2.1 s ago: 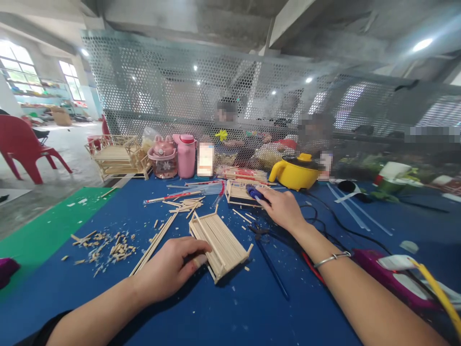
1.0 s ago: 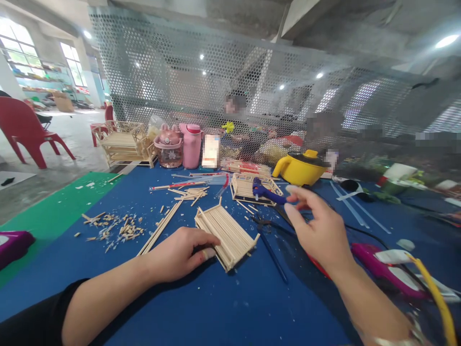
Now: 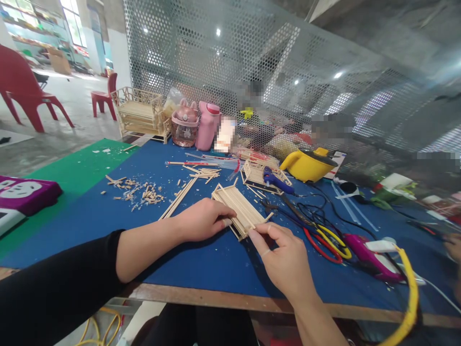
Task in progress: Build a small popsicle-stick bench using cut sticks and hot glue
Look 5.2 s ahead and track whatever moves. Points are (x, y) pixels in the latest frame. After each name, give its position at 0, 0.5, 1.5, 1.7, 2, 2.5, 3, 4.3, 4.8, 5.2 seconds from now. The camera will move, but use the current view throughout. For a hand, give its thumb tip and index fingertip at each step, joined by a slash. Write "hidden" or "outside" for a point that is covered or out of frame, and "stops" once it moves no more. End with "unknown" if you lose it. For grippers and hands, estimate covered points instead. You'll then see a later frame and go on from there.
red and clear plastic wrapper: (192, 164) (192, 164) (192, 164) (192, 164) (192, 164) (192, 164) (192, 164) (192, 164) (192, 164) (207, 157)
left hand: (228, 222)/(238, 219) (225, 217)/(235, 216) (205, 178)/(200, 179) (215, 184)/(209, 185) (209, 171)/(206, 177) (214, 178)/(211, 179) (248, 209)/(250, 202) (227, 188)/(229, 185) (200, 165)/(199, 161) (201, 165)/(201, 162)
right hand: (253, 229)/(250, 233) (282, 233)/(284, 211) (271, 189)/(264, 183) (274, 189)/(267, 183) (278, 187)/(271, 181) (273, 188)/(268, 181) (268, 217)/(263, 209) (268, 231)/(277, 217) (288, 207)/(308, 184) (286, 201)/(294, 183)

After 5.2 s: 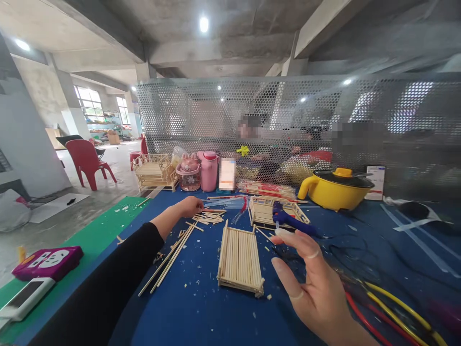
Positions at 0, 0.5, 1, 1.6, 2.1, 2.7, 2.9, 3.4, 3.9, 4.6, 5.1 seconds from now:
wooden stick: hidden hidden hidden hidden hidden hidden hidden hidden hidden (207, 328) (274, 339)
red and clear plastic wrapper: (209, 201) (207, 200) (199, 201) (193, 204) stops
left hand: (203, 211)/(203, 206) (204, 210)/(204, 206) (194, 217)/(194, 213) (209, 231)/(211, 212) (211, 219)/(213, 211) (191, 239)/(184, 236) (183, 245)/(178, 250) (183, 248)/(183, 247) (180, 237)/(183, 236) (195, 301)/(222, 281) (207, 321)/(208, 285)
right hand: (279, 259)/(279, 237) (276, 259)/(273, 238) (273, 258)/(270, 240) (274, 253)/(270, 236) (279, 237)/(276, 224) (277, 237)/(274, 226) (276, 239)/(272, 227) (274, 240)/(269, 229) (273, 245)/(269, 239) outside/(228, 345) outside/(285, 340)

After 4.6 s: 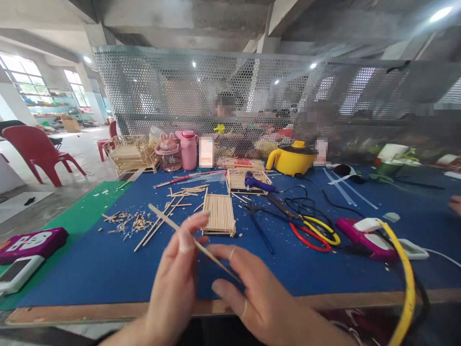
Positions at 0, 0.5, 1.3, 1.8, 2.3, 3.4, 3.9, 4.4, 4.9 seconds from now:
wooden stick: (194, 243) (242, 253) (225, 229) (222, 221) (220, 222) (220, 222) (232, 235) (237, 216) (232, 185)
left hand: (184, 229)/(204, 219) (195, 251)/(195, 232) (202, 227)/(201, 222) (200, 224)/(200, 217) (198, 222)/(202, 219) (196, 222)/(204, 219) (230, 246)/(235, 243) (216, 229)/(216, 243) (219, 206)/(225, 214)
right hand: (220, 277)/(209, 248) (260, 260)/(249, 252) (247, 232)/(243, 231) (244, 227)/(239, 225) (244, 227)/(237, 224) (239, 224)/(235, 224) (239, 244)/(234, 237) (267, 243)/(268, 229) (262, 222)/(264, 205)

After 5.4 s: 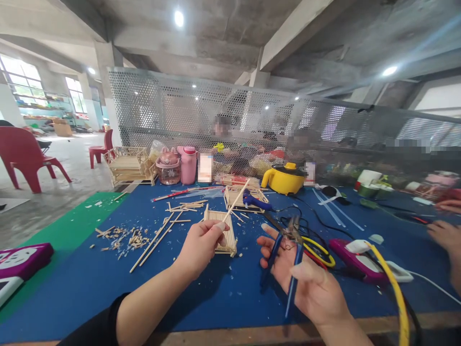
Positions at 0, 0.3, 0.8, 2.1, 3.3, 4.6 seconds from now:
blue-handled cutting pliers: (288, 250) (289, 235) (249, 251) (270, 236) hidden hidden
wooden stick: (236, 202) (240, 205) (243, 209) (231, 238) (217, 232) (217, 236)
left hand: (224, 223)/(229, 231) (226, 226)/(231, 234) (229, 228)/(232, 242) (231, 235)/(232, 249) (207, 225)/(206, 204) (207, 237)/(210, 233)
right hand: (292, 258)/(271, 230) (276, 244)/(272, 230) (263, 273)/(246, 237) (269, 261)/(256, 238) (227, 233)/(224, 235) (228, 236)/(225, 239)

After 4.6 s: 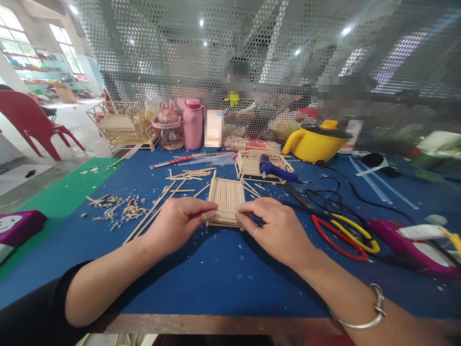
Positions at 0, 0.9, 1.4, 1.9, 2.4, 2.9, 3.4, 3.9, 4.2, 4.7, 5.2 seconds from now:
left hand: (213, 212)/(218, 208) (211, 211)/(218, 205) (210, 210)/(217, 206) (215, 216)/(214, 196) (208, 212)/(209, 205) (207, 210)/(214, 207) (208, 211)/(214, 209) (208, 213)/(212, 200) (207, 211)/(208, 210) (207, 210)/(213, 204) (207, 211)/(214, 209)
right hand: (241, 213)/(237, 215) (252, 216)/(247, 214) (251, 217)/(247, 213) (252, 217)/(247, 213) (252, 216)/(246, 214) (251, 218)/(247, 215) (259, 216)/(250, 206) (254, 215)/(248, 218) (253, 214)/(247, 217) (252, 214)/(246, 214) (272, 208)/(264, 205)

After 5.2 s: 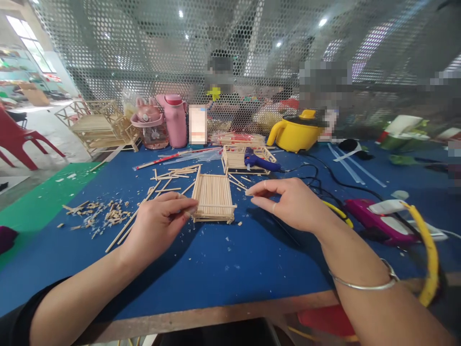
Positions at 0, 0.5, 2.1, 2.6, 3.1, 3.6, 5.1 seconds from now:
blue-handled cutting pliers: hidden hidden (277, 191) (277, 191) (277, 191) (277, 191) (298, 224)
wooden stick: (215, 206) (217, 206) hidden (219, 207) (221, 205) (249, 213) (226, 210)
right hand: (254, 198)/(248, 196) (240, 211)/(232, 205) (256, 199)/(245, 198) (243, 207)/(235, 209) (243, 204)/(236, 208) (256, 214)/(248, 210) (299, 268)/(271, 210)

